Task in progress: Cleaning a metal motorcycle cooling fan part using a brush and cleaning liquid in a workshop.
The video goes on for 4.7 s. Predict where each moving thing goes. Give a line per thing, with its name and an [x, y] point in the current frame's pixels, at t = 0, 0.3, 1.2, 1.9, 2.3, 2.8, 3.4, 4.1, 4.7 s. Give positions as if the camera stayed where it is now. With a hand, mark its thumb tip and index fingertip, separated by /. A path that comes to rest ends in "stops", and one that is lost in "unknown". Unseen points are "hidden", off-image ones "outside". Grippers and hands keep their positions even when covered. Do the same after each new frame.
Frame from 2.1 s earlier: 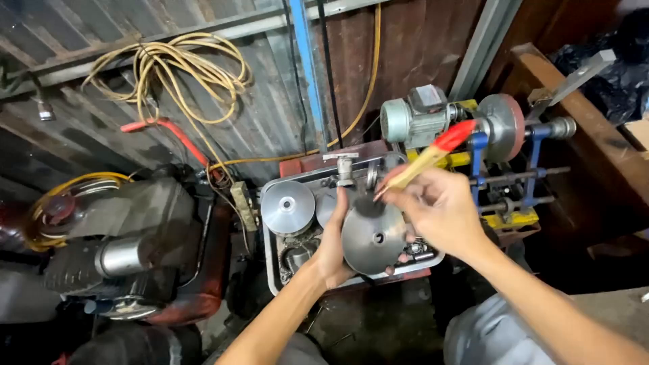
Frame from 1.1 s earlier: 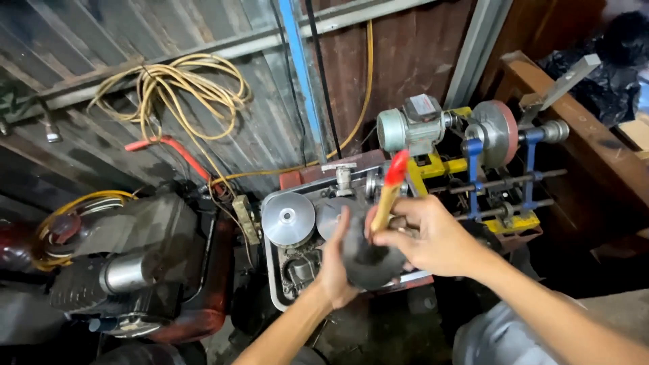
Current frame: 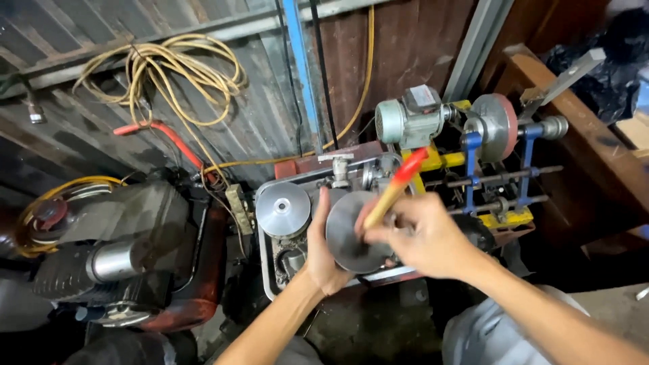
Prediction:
round metal fan pulley disc: [359, 233] [361, 233] [353, 224] [378, 245] [364, 233] [365, 232] [253, 359] outside outside
paintbrush with red-tipped wooden handle: [385, 202] [384, 196] [384, 203] [413, 175] [397, 189] [418, 174] [303, 257] outside outside
left hand: [322, 187]/[379, 194] [329, 208]/[361, 205] [300, 201]/[368, 193] [334, 189]/[401, 207] [315, 192]/[379, 192] [313, 198]/[375, 193] [185, 347]/[245, 285] outside outside
right hand: [361, 239]/[357, 230] [364, 230]/[364, 224] [355, 240]/[356, 228] [380, 206]/[380, 196] [370, 231]/[369, 219] [391, 208]/[390, 194] [280, 320]/[275, 306] outside outside

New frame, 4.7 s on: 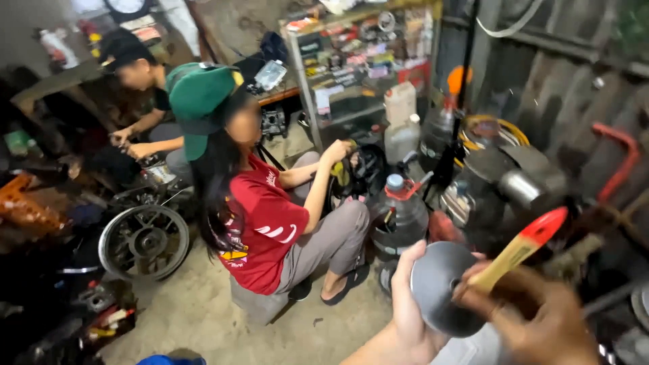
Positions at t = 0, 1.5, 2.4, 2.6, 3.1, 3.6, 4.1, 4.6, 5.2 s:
round metal fan pulley disc: [449, 289] outside outside outside outside outside outside outside outside
paintbrush with red-tipped wooden handle: [502, 264] outside outside outside outside outside outside outside outside
left hand: [423, 243]/[476, 253] outside outside outside outside outside outside outside outside
right hand: [464, 299]/[465, 283] outside outside outside outside outside outside outside outside

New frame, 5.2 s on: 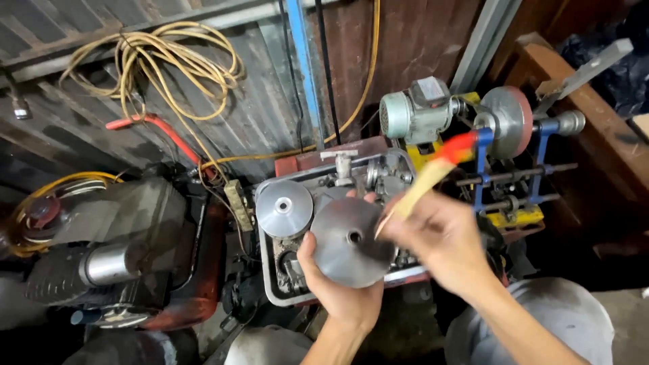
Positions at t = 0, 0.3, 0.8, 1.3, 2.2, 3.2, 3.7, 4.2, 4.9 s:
round metal fan pulley disc: [351, 242] [345, 243] [344, 245] [393, 267] [384, 264] [382, 266] [379, 264] stops
paintbrush with red-tipped wooden handle: [417, 189] [409, 200] [424, 192] [426, 187] [416, 201] [408, 208] [394, 233] [399, 220] [407, 205]
left hand: [310, 234]/[350, 196] [300, 244]/[340, 198] [297, 241]/[337, 199] [367, 228]/[413, 227] [363, 219]/[392, 230] [365, 223]/[388, 231] [362, 225]/[385, 240] [358, 221]/[377, 243] [356, 223]/[374, 233]
right hand: [385, 231]/[382, 221] [384, 236]/[378, 225] [390, 227]/[385, 215] [399, 222]/[394, 206] [387, 241]/[382, 232] [384, 246]/[378, 237] [379, 275]/[368, 256] [378, 267]/[370, 261] [386, 249]/[376, 236]

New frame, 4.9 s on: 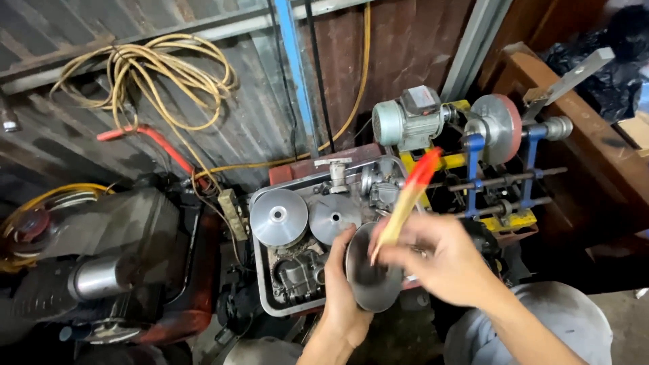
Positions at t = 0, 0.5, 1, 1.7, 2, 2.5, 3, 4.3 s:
round metal fan pulley disc: [373, 268] [378, 272] [369, 265] [350, 251] [342, 252] [349, 250] [370, 261] [379, 272]
paintbrush with red-tipped wooden handle: [401, 211] [394, 224] [387, 248] [425, 193] [432, 194] [422, 196] [428, 201] [416, 206]
left hand: [351, 229]/[368, 239] [360, 231]/[393, 238] [353, 227]/[370, 254] [297, 242]/[352, 206] [308, 258]/[336, 208] [336, 273]/[326, 205] [326, 231]/[378, 210] [333, 222]/[400, 225]
right hand: [381, 255]/[371, 243] [376, 267]/[367, 263] [372, 281]/[366, 273] [394, 226]/[391, 211] [397, 227]/[397, 208] [389, 231]/[385, 224] [397, 244]/[389, 227] [385, 243]/[380, 238]

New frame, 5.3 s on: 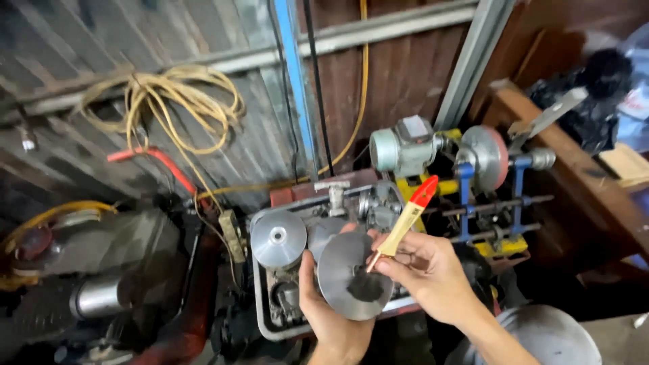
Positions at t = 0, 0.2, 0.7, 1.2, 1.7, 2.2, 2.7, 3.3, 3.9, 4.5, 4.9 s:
round metal fan pulley disc: [355, 276] [354, 277] [355, 279] [345, 271] [339, 270] [372, 279] [357, 282] [340, 298] [326, 278] [319, 289] [329, 282]
paintbrush with red-tipped wooden handle: [399, 233] [395, 238] [401, 229] [409, 223] [392, 241] [419, 219] [421, 222] [331, 253] [325, 254] [316, 264] [324, 261]
clear plastic bottle with red cap: hidden hidden hidden hidden hidden hidden hidden outside outside outside [458, 357]
left hand: [307, 255]/[353, 226] [309, 256]/[345, 226] [312, 262]/[345, 230] [298, 263]/[333, 224] [296, 268]/[324, 222] [344, 260]/[376, 230] [323, 259]/[359, 237] [306, 295]/[319, 275] [287, 269]/[319, 237] [282, 275]/[315, 250] [293, 268]/[326, 245]
right hand: [377, 263]/[370, 253] [372, 271]/[365, 255] [385, 260]/[378, 252] [380, 253]/[381, 245] [372, 284]/[365, 261] [386, 252]/[384, 241] [390, 255]/[382, 245] [387, 285]/[381, 225] outside outside outside/[435, 348]

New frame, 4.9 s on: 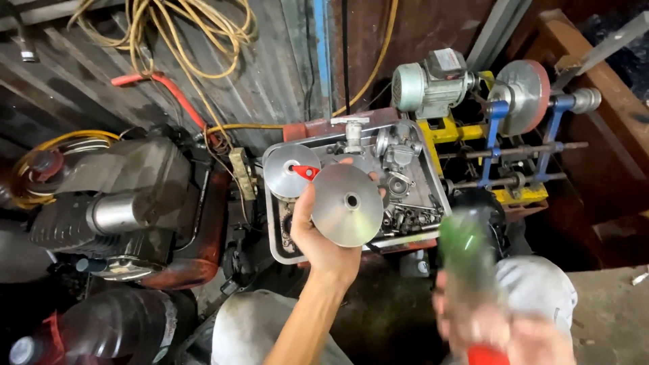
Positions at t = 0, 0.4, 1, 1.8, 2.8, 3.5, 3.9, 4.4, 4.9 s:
round metal fan pulley disc: [347, 205] [367, 206] [372, 209] [371, 210] [334, 198] [339, 182] [341, 189] [357, 202] [357, 199]
paintbrush with red-tipped wooden handle: [343, 184] [365, 188] [367, 188] [366, 189] [334, 177] [347, 163] [350, 170] [358, 180] [464, 159]
clear plastic bottle with red cap: [473, 284] [473, 150] [459, 118] [450, 106] [430, 313] [383, 320] [389, 309] [389, 296] [389, 296]
left hand: [311, 187]/[345, 168] [329, 184]/[362, 169] [331, 185]/[356, 175] [329, 187]/[354, 178] [288, 183]/[334, 158] [293, 160]/[348, 141] [299, 165]/[350, 149] [319, 170]/[362, 162] [322, 171]/[373, 160]
right hand: [511, 323]/[448, 276] [423, 191]/[417, 168] [393, 181]/[419, 135] [381, 187]/[407, 128] [443, 337]/[438, 310] [374, 339]/[378, 329] [387, 295]/[381, 296] [406, 204]/[389, 181] [444, 179]/[438, 164]

